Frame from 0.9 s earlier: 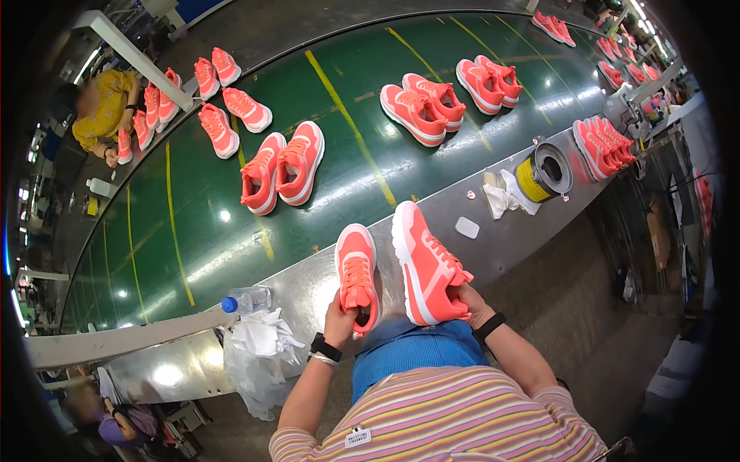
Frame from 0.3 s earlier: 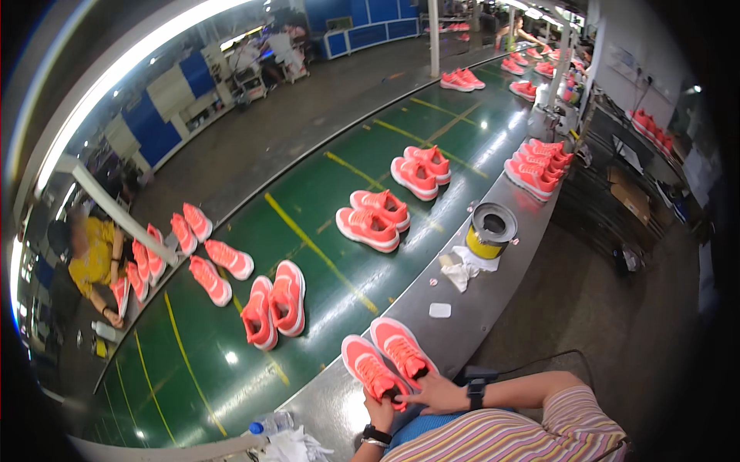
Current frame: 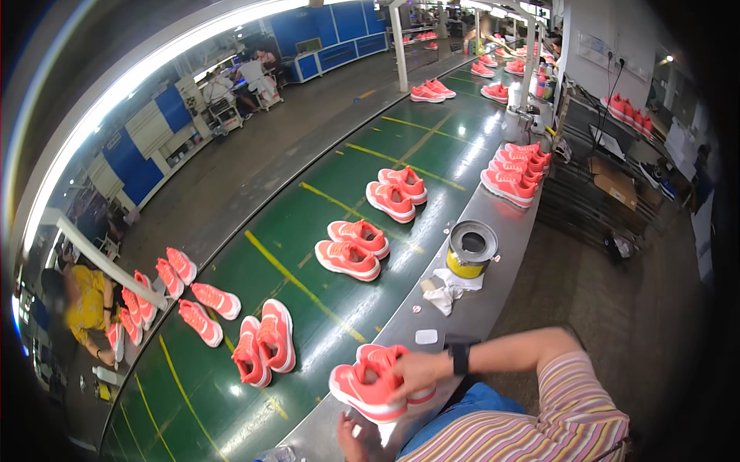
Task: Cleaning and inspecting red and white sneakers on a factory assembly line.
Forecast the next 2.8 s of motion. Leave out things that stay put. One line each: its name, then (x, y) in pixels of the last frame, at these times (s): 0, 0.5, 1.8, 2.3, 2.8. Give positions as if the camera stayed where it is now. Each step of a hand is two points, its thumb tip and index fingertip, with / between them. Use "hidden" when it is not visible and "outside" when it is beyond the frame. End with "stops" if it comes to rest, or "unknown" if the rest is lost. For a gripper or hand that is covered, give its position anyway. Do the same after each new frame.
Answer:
pair of red and white sneakers: (379, 381) (434, 152) (437, 157) stops
pair of red and white sneakers: (353, 251) (353, 251) (349, 416) outside outside
pair of red and white sneakers: (397, 194) (397, 194) (369, 236) (363, 397) (364, 406)
left hand: (350, 423)/(344, 412) (383, 343)/(367, 332) (401, 426)/(384, 430) outside (393, 448)/(360, 443)
right hand: (392, 402)/(390, 385) (447, 161)/(447, 154) (405, 251)/(391, 241) (406, 424)/(391, 416) (421, 345)/(407, 339)

